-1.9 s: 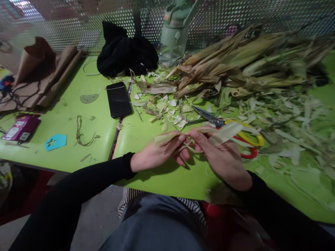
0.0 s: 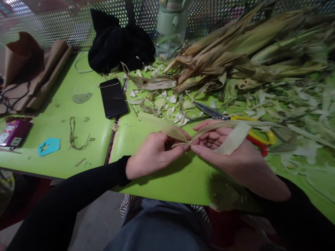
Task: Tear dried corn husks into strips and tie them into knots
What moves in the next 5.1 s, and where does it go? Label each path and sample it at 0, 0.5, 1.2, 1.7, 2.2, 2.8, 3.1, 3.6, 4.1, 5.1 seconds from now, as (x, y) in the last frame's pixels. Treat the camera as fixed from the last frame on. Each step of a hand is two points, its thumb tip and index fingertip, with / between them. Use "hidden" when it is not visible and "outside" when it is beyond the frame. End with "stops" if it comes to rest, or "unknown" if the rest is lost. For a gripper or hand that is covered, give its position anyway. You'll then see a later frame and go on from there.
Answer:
knotted pale corn husk strips: (189, 143) (190, 144) (191, 151) (191, 142) (184, 137) (191, 139) (191, 142) (192, 141) (196, 137) (186, 138)
left hand: (189, 146)/(190, 143) (189, 145)/(191, 142) (191, 157)/(184, 153) (193, 143)/(187, 138) (185, 134)/(184, 137) (190, 139)/(181, 147) (191, 139)/(184, 152) (190, 137)/(181, 150) (196, 142)/(186, 136) (184, 141)/(182, 137)
right hand: (185, 145)/(191, 131) (189, 138)/(193, 138) (190, 138)/(194, 148) (193, 138)/(199, 154) (184, 142)/(185, 142) (187, 139)/(187, 137) (188, 141)/(188, 140) (192, 144)/(195, 140) (200, 130)/(193, 145) (187, 134)/(189, 134)

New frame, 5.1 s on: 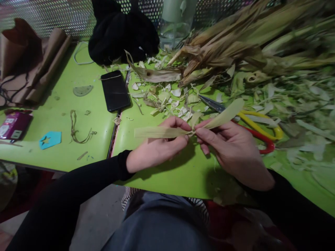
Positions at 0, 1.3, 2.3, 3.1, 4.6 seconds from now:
knotted pale corn husk strips: (192, 132) (194, 131) (193, 132) (190, 112) (213, 96)
left hand: (190, 136)/(188, 131) (190, 132)/(189, 138) (193, 139)/(189, 142) (187, 112)/(195, 104) (213, 98)/(214, 93)

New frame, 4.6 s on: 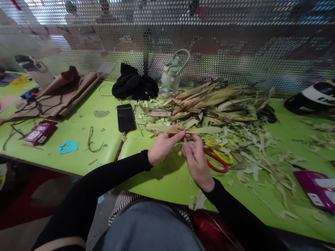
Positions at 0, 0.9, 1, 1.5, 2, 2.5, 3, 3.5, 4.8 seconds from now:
knotted pale corn husk strips: (185, 131) (178, 145) (177, 146) (176, 132) (178, 132) (177, 136) (186, 139) (178, 138) (183, 137)
left hand: (185, 132)/(186, 129) (186, 148)/(181, 148) (187, 148)/(181, 148) (177, 129)/(181, 129) (180, 132)/(181, 129) (185, 140)/(188, 137) (188, 144)/(191, 139) (185, 137)/(185, 134) (182, 136)/(183, 134)

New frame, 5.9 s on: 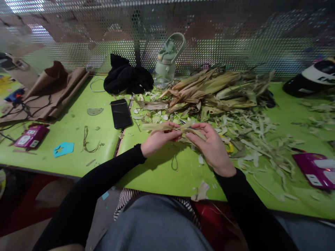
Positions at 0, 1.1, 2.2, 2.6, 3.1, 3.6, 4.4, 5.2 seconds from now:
knotted pale corn husk strips: (183, 130) (183, 136) (183, 135) (184, 135) (185, 134) (186, 139) (180, 142) (182, 140)
left hand: (182, 131)/(179, 128) (187, 142)/(187, 141) (185, 132)/(181, 131) (186, 137)/(184, 132) (188, 136)/(185, 133) (190, 143)/(186, 145) (186, 142)/(182, 147) (192, 149)/(189, 150)
right hand: (185, 132)/(192, 128) (184, 135)/(184, 135) (184, 139)/(184, 137) (185, 137)/(185, 135) (185, 137)/(184, 135) (183, 137)/(196, 130) (186, 145)/(180, 146) (183, 141)/(180, 139)

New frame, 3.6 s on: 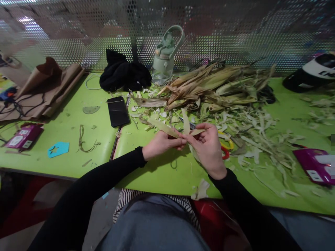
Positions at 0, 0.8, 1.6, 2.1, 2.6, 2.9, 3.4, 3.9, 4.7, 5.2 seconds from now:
knotted pale corn husk strips: (186, 136) (179, 140) (181, 138) (187, 135) (185, 135) (188, 143) (188, 143) (183, 142) (182, 143) (185, 141)
left hand: (189, 140)/(185, 142) (185, 139)/(181, 144) (192, 147)/(188, 148) (187, 138)/(189, 144) (187, 135)/(188, 139) (193, 145)/(187, 150) (188, 144)/(187, 149) (182, 140)/(183, 147) (182, 142)/(184, 145) (185, 145)/(188, 146)
right hand: (183, 134)/(196, 127) (186, 142)/(179, 143) (182, 138)/(179, 136) (187, 133)/(187, 133) (186, 135)/(187, 133) (198, 131)/(186, 126) (196, 134)/(188, 134) (185, 144)/(182, 141) (184, 144)/(185, 146) (187, 143)/(189, 147)

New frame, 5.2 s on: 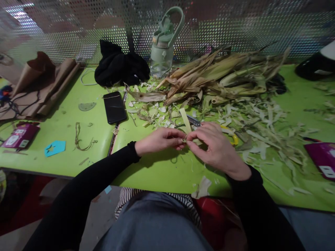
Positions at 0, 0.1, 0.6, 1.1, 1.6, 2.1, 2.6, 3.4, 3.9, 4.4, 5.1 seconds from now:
knotted pale corn husk strips: (186, 137) (186, 137) (184, 137) (186, 140) (189, 139) (189, 140) (181, 124) (182, 125) (187, 130) (188, 138) (193, 139)
left hand: (185, 141)/(189, 142) (186, 141)/(189, 143) (183, 140)/(186, 142) (185, 140)/(188, 141) (187, 140)/(190, 139) (189, 146)/(191, 145) (181, 127)/(179, 123) (182, 124)/(183, 125) (188, 133)/(182, 133) (192, 143)/(187, 145) (193, 153)/(187, 153)
right hand: (188, 139)/(189, 143) (186, 139)/(188, 143) (188, 138)/(184, 139) (186, 138)/(184, 139) (191, 135)/(190, 134) (188, 138)/(187, 141) (184, 136)/(183, 137) (185, 132)/(183, 133) (199, 125)/(198, 129) (188, 132)/(185, 128) (187, 137)/(186, 136)

